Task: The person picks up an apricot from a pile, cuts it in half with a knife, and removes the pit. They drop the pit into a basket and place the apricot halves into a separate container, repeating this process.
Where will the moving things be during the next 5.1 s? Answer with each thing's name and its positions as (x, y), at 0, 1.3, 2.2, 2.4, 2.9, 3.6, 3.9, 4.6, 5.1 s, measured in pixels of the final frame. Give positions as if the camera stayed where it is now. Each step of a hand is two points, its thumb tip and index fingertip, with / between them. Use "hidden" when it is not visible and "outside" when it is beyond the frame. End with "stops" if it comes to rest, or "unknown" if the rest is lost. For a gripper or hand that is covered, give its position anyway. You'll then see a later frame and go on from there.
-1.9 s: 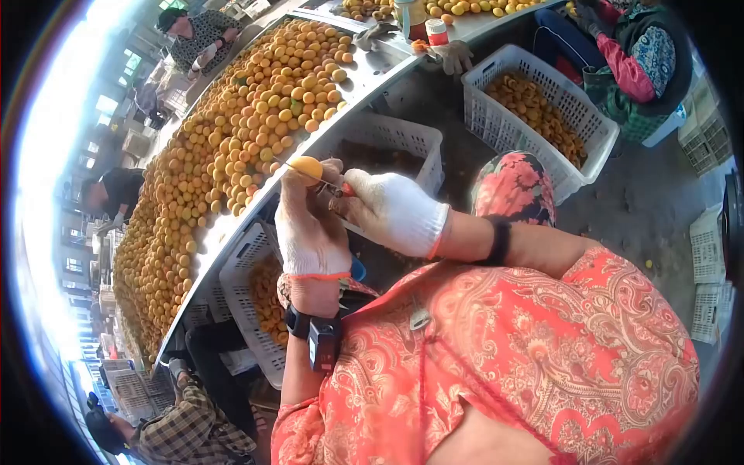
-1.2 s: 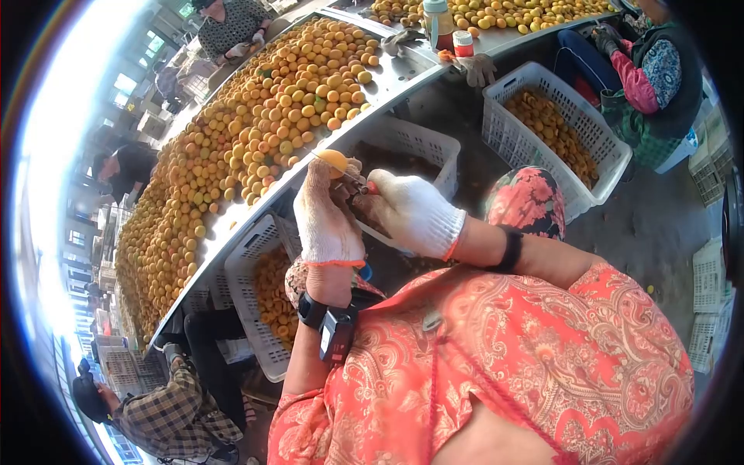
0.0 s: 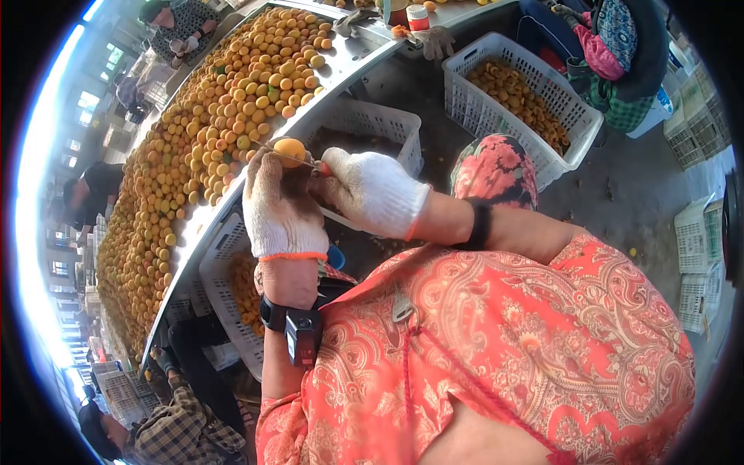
curved knife with red handle: (309, 165) (307, 141) (341, 104) (348, 94) (314, 144) (315, 144) (298, 167) (291, 193) (303, 144)
orange apricot: (288, 152) hidden (332, 186) (309, 178) (311, 201) (315, 200) (322, 217) (325, 234) (317, 222)
left hand: (272, 159)/(276, 144) (301, 158)/(337, 171) (315, 175)/(334, 174) (290, 177)/(315, 161) (288, 174)/(321, 179) (295, 176)/(307, 162) (299, 175)/(311, 165) (291, 184)/(305, 172) (287, 176)/(300, 164)
right hand: (315, 188)/(332, 177) (305, 171)/(324, 153) (324, 128)/(331, 140) (335, 114)/(332, 132) (323, 172)/(316, 160) (323, 169)/(318, 154) (323, 197)/(317, 171) (316, 215)/(319, 192) (299, 189)/(304, 185)

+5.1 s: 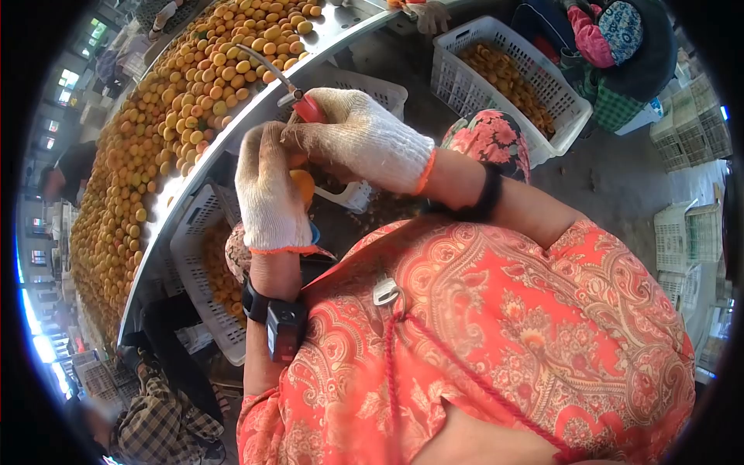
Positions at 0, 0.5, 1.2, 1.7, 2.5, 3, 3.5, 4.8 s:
curved knife with red handle: (293, 92) (309, 76) (259, 141) (281, 112) (335, 87) (362, 76) (331, 78) (309, 117)
orange apricot: (301, 184) (299, 163) (227, 204) (197, 224) hidden hidden hidden hidden
orange apricot: hidden hidden hidden hidden hidden (259, 57) (283, 77) (269, 92)
left hand: (269, 132)/(284, 120) (258, 134)/(287, 123) (257, 143)/(279, 150) (189, 229)/(196, 218) (247, 75)/(251, 74) (272, 63)/(270, 62) (284, 88)/(277, 59) (278, 100)/(260, 71)
right hand: (284, 142)/(289, 140) (298, 110)/(289, 119) (283, 164)/(279, 154) (283, 138)/(288, 127) (341, 105)/(347, 102) (365, 92)/(371, 91) (337, 94)/(343, 96) (313, 143)/(332, 129)

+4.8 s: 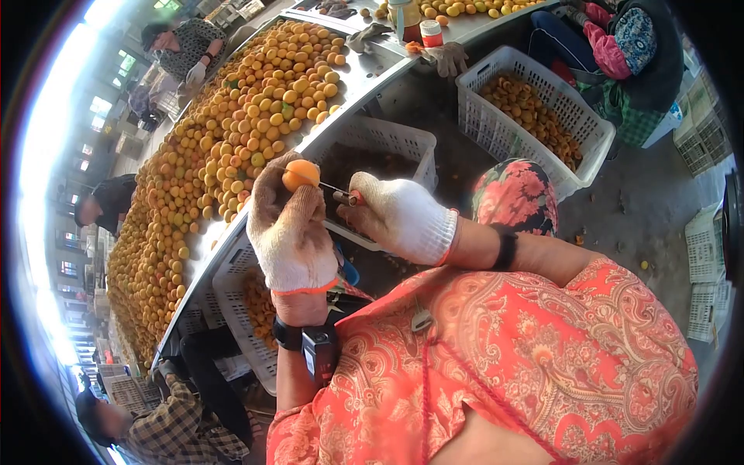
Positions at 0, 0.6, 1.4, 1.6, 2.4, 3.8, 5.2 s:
curved knife with red handle: (339, 192) (332, 181) (338, 175) (330, 181) (314, 138) (379, 95) (368, 80)
orange apricot: (301, 176) (295, 176) (316, 174) (308, 178) hidden (333, 214) (356, 214)
left hand: (310, 185)/(290, 154) (287, 181)/(300, 167) (301, 171)/(322, 173) (290, 175)/(312, 175) (315, 178)/(320, 157) (304, 193)/(335, 189) (344, 186)/(352, 185)
right hand: (344, 216)/(360, 202) (338, 205)/(333, 188) (343, 191)/(348, 190) (334, 196)/(339, 194) (309, 161)/(317, 167) (342, 133)/(341, 147) (333, 82)/(338, 110)

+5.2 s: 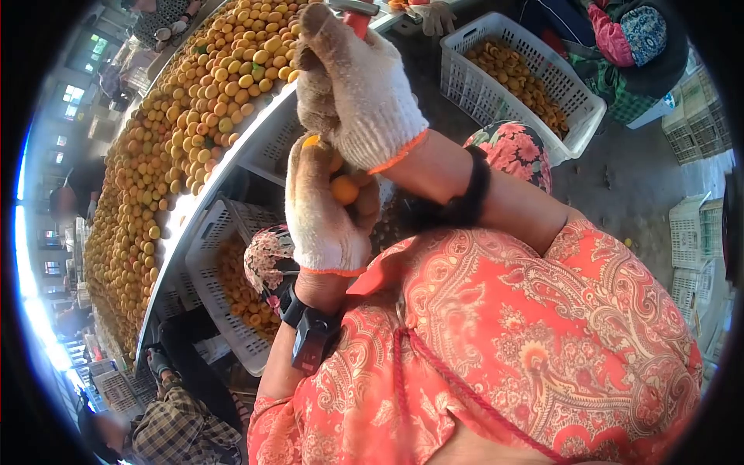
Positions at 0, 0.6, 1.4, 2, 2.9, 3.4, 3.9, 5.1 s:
curved knife with red handle: (355, 12) (368, 35) (396, 64) (404, 63) (340, 91) (313, 140) (316, 144) (321, 150)
orange apricot: (334, 174) (262, 170) hidden hidden hidden hidden hidden hidden
yellow apricot with a leaf: hidden hidden hidden hidden (266, 115) (283, 128) (276, 128) (277, 135)
left hand: (319, 141)/(329, 140) (271, 170)/(269, 160) (157, 225)/(154, 220) (293, 76)/(287, 82) (263, 122)/(261, 100) (280, 136)/(271, 106) (279, 135)/(269, 116) (278, 138)/(265, 129)
right hand: (309, 13)/(314, 47) (335, 57)/(341, 72) (369, 73)/(376, 90) (381, 76)/(382, 84) (336, 106)/(337, 122) (315, 161)/(330, 170) (318, 166)/(336, 173) (321, 179)/(335, 178)

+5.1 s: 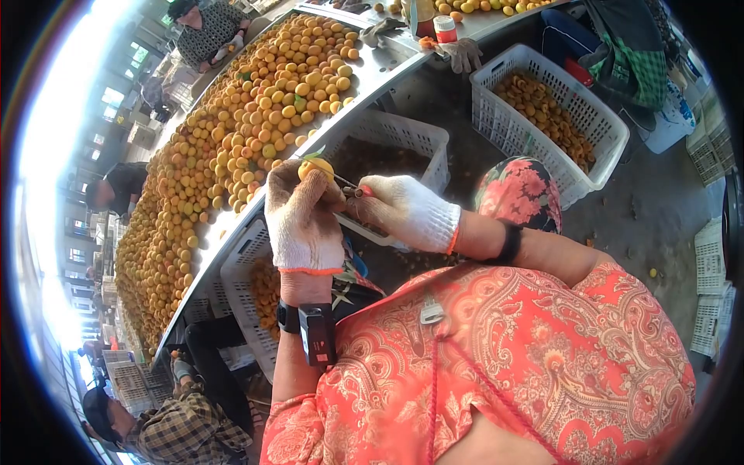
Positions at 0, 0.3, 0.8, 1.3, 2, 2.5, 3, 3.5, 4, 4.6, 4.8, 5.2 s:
curved knife with red handle: (352, 186) (351, 186) (352, 187) (356, 188) (359, 188) (362, 185) (356, 188) (353, 191) (348, 202) (379, 198) (389, 209) (412, 171)
yellow apricot with a leaf: (316, 172) (315, 174) (320, 177) (327, 179) (333, 181) (330, 173) (321, 169) (318, 172) (313, 175) (320, 197) (342, 195) hidden
left hand: (317, 175)/(306, 166) (316, 173)/(307, 167) (316, 172)/(309, 169) (320, 174)/(315, 172) (323, 178)/(322, 170) (329, 172)/(324, 164) (324, 173)/(314, 160) (321, 177)/(304, 165) (286, 172)/(317, 179) (330, 211)/(354, 202) (368, 220)/(364, 200) (388, 218)/(390, 180)
right hand: (352, 210)/(364, 210) (352, 210)/(365, 212) (354, 205)/(364, 211) (357, 215)/(366, 215) (355, 218)/(369, 219) (353, 209)/(373, 214) (352, 208)/(372, 217) (349, 214)/(367, 217) (354, 230)/(367, 215) (372, 245)/(371, 224) (380, 260)/(381, 230) (393, 251)/(425, 209)

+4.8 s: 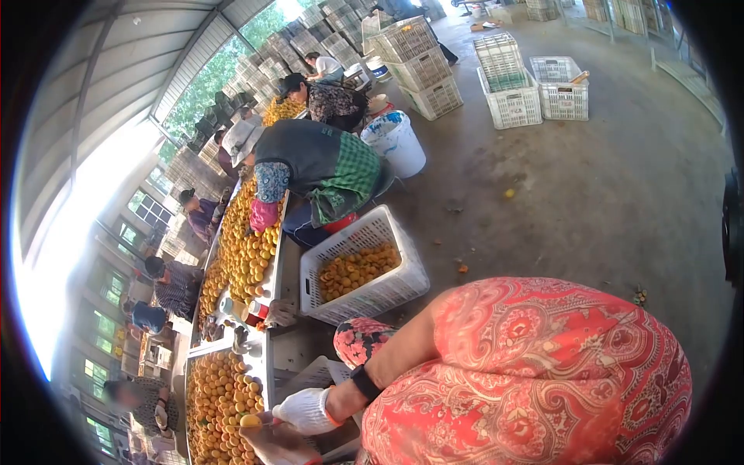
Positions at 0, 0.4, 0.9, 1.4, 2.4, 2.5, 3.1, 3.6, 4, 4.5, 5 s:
curved knife with red handle: (269, 415) (237, 399) (225, 407) (235, 424) (268, 447) (265, 443) (254, 412) (253, 423) (263, 428) (238, 398) (242, 382)
yellow apricot with a leaf: (250, 422) hidden hidden hidden hidden hidden (282, 429) (290, 440) (303, 441) (281, 439) (281, 432)
left hand: (262, 422)/(262, 420) (255, 415)/(254, 406) (246, 424)/(243, 412) (246, 427)/(255, 423) (273, 434)/(281, 419) (275, 432)/(280, 416) (260, 429)/(276, 426) (264, 430)/(277, 428) (269, 427)/(281, 423) (274, 433)/(269, 419) (278, 424)/(269, 416)
right hand: (281, 431)/(281, 425) (252, 419)/(256, 404) (236, 419)/(249, 412) (248, 427)/(248, 418) (275, 439)/(271, 430) (277, 438)/(272, 429) (268, 420)/(270, 417) (266, 427)/(261, 422) (281, 429)/(275, 425) (250, 419)/(259, 409) (243, 411)/(249, 408)

